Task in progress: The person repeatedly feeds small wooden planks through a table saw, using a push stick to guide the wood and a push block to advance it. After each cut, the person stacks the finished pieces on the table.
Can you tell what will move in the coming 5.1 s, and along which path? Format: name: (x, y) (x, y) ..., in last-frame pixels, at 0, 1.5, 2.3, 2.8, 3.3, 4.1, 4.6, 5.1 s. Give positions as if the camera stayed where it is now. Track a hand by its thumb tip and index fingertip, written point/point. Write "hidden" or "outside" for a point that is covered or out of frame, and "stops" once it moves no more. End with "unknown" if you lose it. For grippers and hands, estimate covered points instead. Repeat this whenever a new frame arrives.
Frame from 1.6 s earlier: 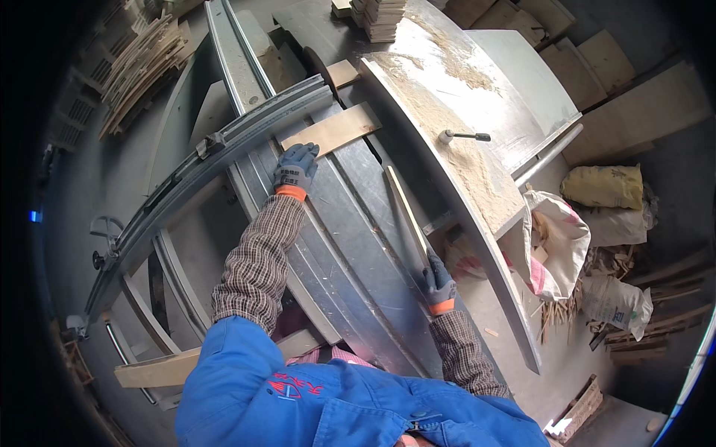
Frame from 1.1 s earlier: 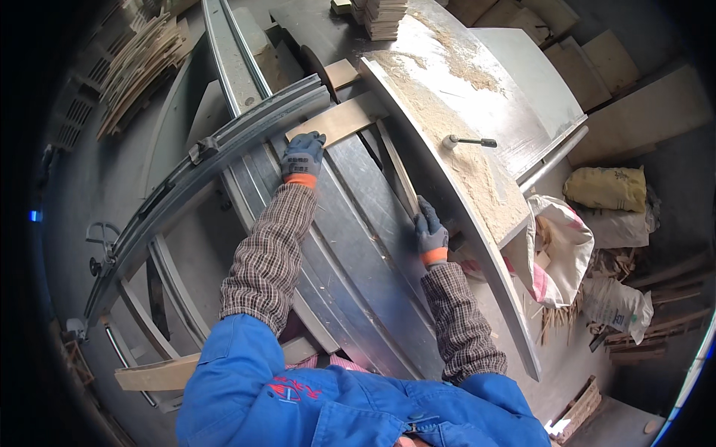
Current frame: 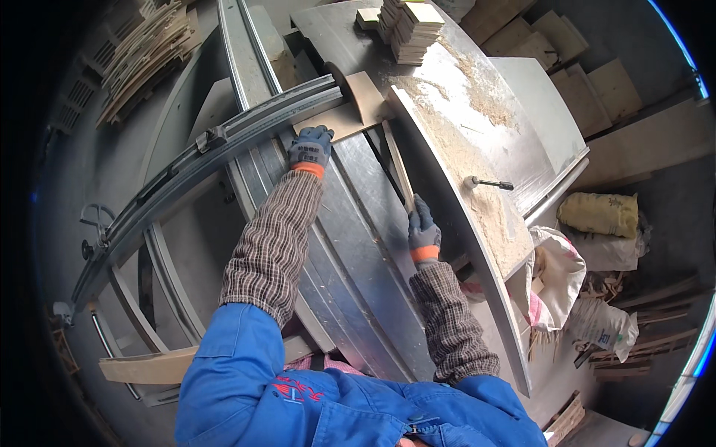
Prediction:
thin wooden push stick: (398, 165) (413, 200) (399, 173) (399, 160) (397, 276) (400, 235) (379, 224) (400, 241)
short wooden plank: (339, 121) (369, 141) (356, 118) (336, 116) (341, 128) (558, 253) hidden hidden
small square wood piece: (359, 84) (347, 71) (347, 71) (340, 58) (340, 47) stops
small square wood piece: (375, 107) (360, 92) (360, 92) (355, 75) (356, 64) stops
sliding metal saw table with crosscut fence: (339, 227) (344, 246) (342, 229) (335, 220) (345, 216) (345, 216) (322, 203) (340, 218)
left hand: (326, 140)/(329, 132) (357, 167)/(345, 150) (344, 140)/(335, 126) (328, 133)/(327, 122) (339, 149)/(323, 123) (327, 255)/(321, 228) (267, 300)/(263, 299) (281, 315)/(278, 313)
right hand: (412, 212)/(417, 195) (427, 252)/(432, 233) (414, 224)/(419, 205) (412, 215)/(417, 197) (427, 319)/(443, 304) (532, 262)/(527, 258) (392, 288)/(405, 270) (418, 292)/(426, 286)

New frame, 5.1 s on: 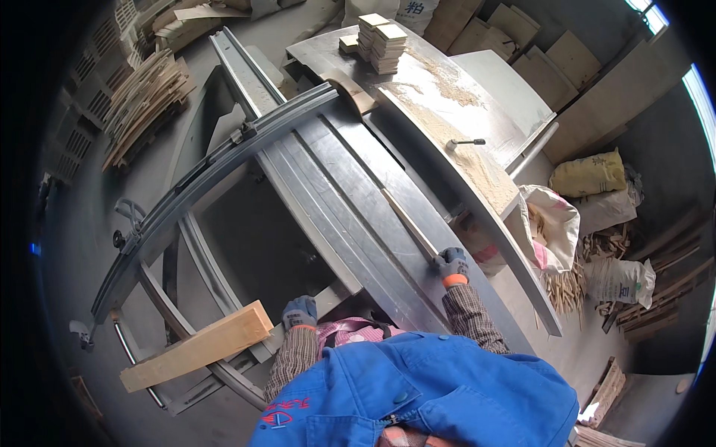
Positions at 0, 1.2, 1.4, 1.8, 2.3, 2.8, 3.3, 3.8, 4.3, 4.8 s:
thin wooden push stick: (411, 225) (409, 122) (426, 187) (402, 226) (390, 237) stops
small square wood piece: (336, 78) (329, 72) (335, 70) (335, 70) (335, 70) (335, 70) (335, 70) (335, 70) (342, 57) (376, 58)
small square wood piece: (350, 88) (345, 84) (353, 84) (353, 84) (353, 84) (353, 84) (353, 84) (353, 79) (349, 60) (380, 58)
small square wood piece: (364, 102) (352, 88) (353, 82) (353, 82) (353, 82) (362, 70) (360, 61) (341, 58) (341, 47) (371, 47)
sliding metal saw table with crosscut fence: (356, 207) (334, 169) (329, 158) (323, 149) (311, 141) (299, 116) stops
left hand: (311, 298)/(308, 300) (281, 255)/(280, 260) (276, 240)/(274, 246) (266, 216)/(264, 223) (254, 207)/(252, 212) (245, 180)/(245, 185) (242, 182)/(242, 188) (244, 180)/(243, 185) stops
right hand: (433, 258)/(440, 253) (412, 143)/(414, 139) (421, 213)/(424, 201) (394, 251)/(399, 232) (417, 111)/(410, 99) (382, 83)/(377, 74) (369, 81)/(373, 63) (346, 75)/(355, 56) (335, 59)/(351, 42) (366, 51)/(384, 38)

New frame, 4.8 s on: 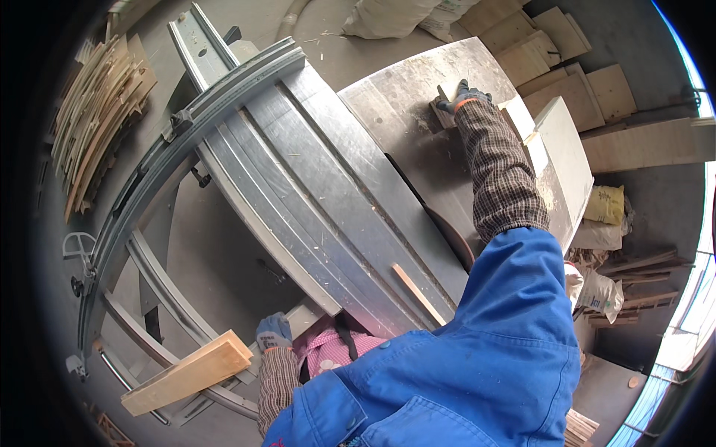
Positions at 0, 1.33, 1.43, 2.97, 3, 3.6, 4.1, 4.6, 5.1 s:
thin wooden push stick: (420, 295) (420, 295) (403, 246) outside stops
long pale wooden plank: (186, 372) (186, 372) (186, 372) (186, 372) (186, 372) (186, 372) outside outside outside
sliding metal saw table with crosscut fence: (330, 207) (330, 207) (331, 211) (458, 391) (463, 393) (489, 446) stops
left hand: (282, 318)/(281, 317) (284, 327)/(278, 320) (282, 321)/(277, 314) (389, 409)/(372, 409) (392, 410)/(375, 409) (431, 428)/(423, 427) (394, 439)/(382, 435) outside/(363, 444) outside
right hand: (439, 104)/(466, 81) (417, 301)/(416, 291) (413, 318)/(412, 309) (478, 400)/(479, 396) (480, 400)/(481, 396) (501, 379)/(502, 375) (505, 374)/(507, 369) (501, 385)/(503, 380) (499, 389)/(502, 384)

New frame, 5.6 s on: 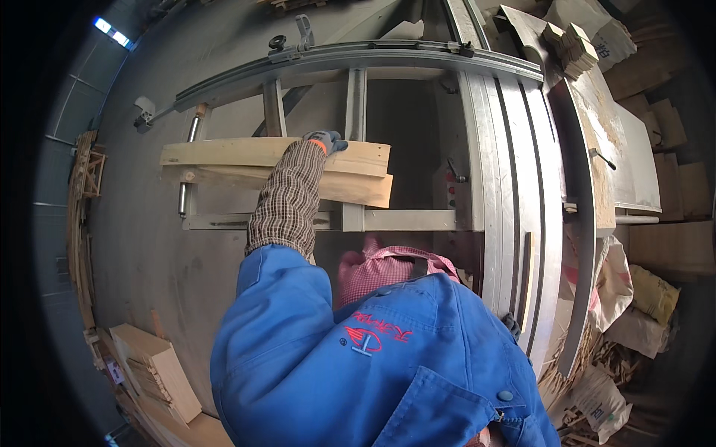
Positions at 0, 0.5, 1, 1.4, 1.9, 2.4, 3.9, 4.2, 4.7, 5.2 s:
thin wooden push stick: (528, 280) (528, 280) (528, 280) (528, 280) (526, 272) (547, 278) (562, 305) (573, 292) (581, 276) (580, 286)
long pale wooden plank: (274, 152) (278, 162) (283, 166) (283, 153) (283, 147) (286, 151) (318, 165) (319, 152) (316, 142) (309, 145)
left hand: (345, 145)/(337, 142) (365, 160)/(357, 157) (375, 172)/(367, 159) (332, 183)/(333, 147) (315, 178)/(322, 138) (326, 173)/(324, 135) (346, 190)/(353, 159) (342, 179)/(350, 142) (331, 167)/(334, 140) (321, 161)/(329, 136)
right hand: (502, 321)/(509, 315) (514, 313)/(521, 309) (519, 307)/(527, 303) (521, 309)/(528, 306) (522, 312)/(528, 311) (534, 310)/(540, 309) (526, 326)/(534, 326) (526, 317)/(534, 317) (519, 307)/(526, 307) (515, 314)/(523, 312)

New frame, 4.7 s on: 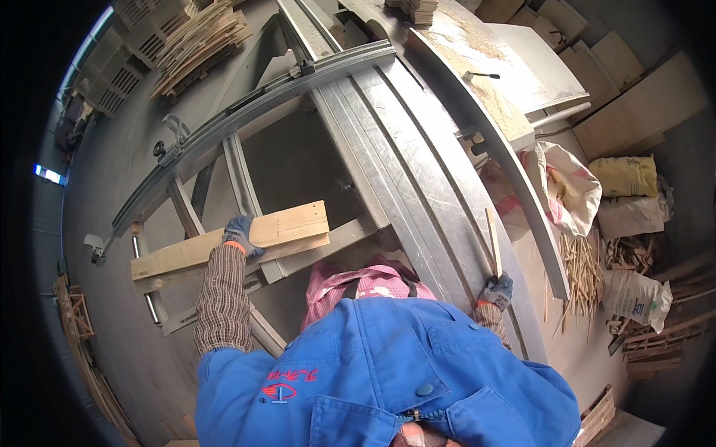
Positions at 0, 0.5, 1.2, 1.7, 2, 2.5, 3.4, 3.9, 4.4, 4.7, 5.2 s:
thin wooden push stick: (493, 244) (493, 254) (502, 246) (420, 182) (416, 169) (432, 184) (422, 173) (427, 189) (389, 160) (413, 171) (418, 173)
long pale wooden plank: (229, 240) (224, 246) (288, 207) (284, 209) (284, 206) (291, 210) (289, 212) stops
left hand: (259, 251)/(251, 225) (246, 250)/(243, 226) (356, 196)/(355, 174) (342, 206)/(333, 174) (342, 205)/(332, 173) (345, 208)/(336, 176) stops
right hand: (494, 280)/(502, 275) (494, 287)/(501, 282) (492, 280)/(499, 275) (434, 231)/(436, 209) (429, 212)/(430, 189) (447, 230)/(446, 207) (442, 213)/(440, 192) (449, 235)/(443, 212) (415, 204)/(411, 184) (430, 219)/(426, 195) (431, 217)/(427, 195)

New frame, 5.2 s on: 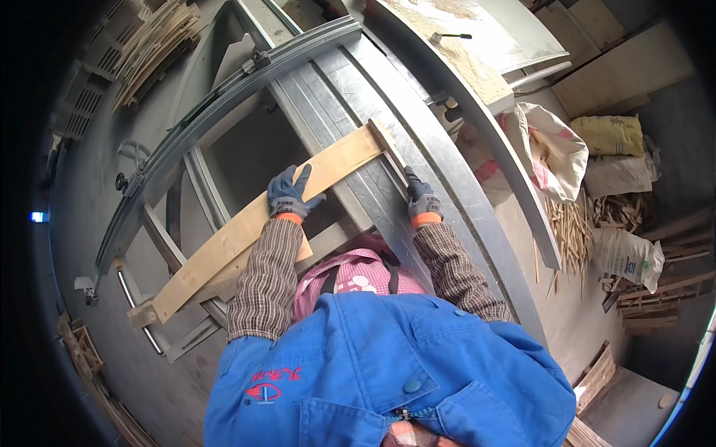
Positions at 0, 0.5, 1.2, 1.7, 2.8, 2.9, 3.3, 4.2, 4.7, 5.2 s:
thin wooden push stick: (390, 151) (352, 161) (410, 122) (410, 70) (441, 148) (446, 151) (456, 163) (458, 151) (411, 93) (394, 73)
long pale wooden plank: (258, 216) (258, 218) (262, 209) (266, 209) (254, 203) (253, 184) (273, 113) (279, 92) (276, 93) (269, 84)
sliding metal saw table with crosscut fence: (378, 139) (378, 139) (378, 139) (378, 139) (378, 139) (378, 139) (378, 139) (362, 120) (362, 116) (348, 96)
right hand: (408, 196)/(402, 174) (395, 192)/(386, 173) (420, 160)/(426, 145) (411, 97)/(413, 81) (442, 188)/(451, 167) (444, 191)/(453, 170) (454, 204)/(463, 184) (446, 196)/(458, 178) (421, 124)/(421, 113) (405, 99)/(405, 89)

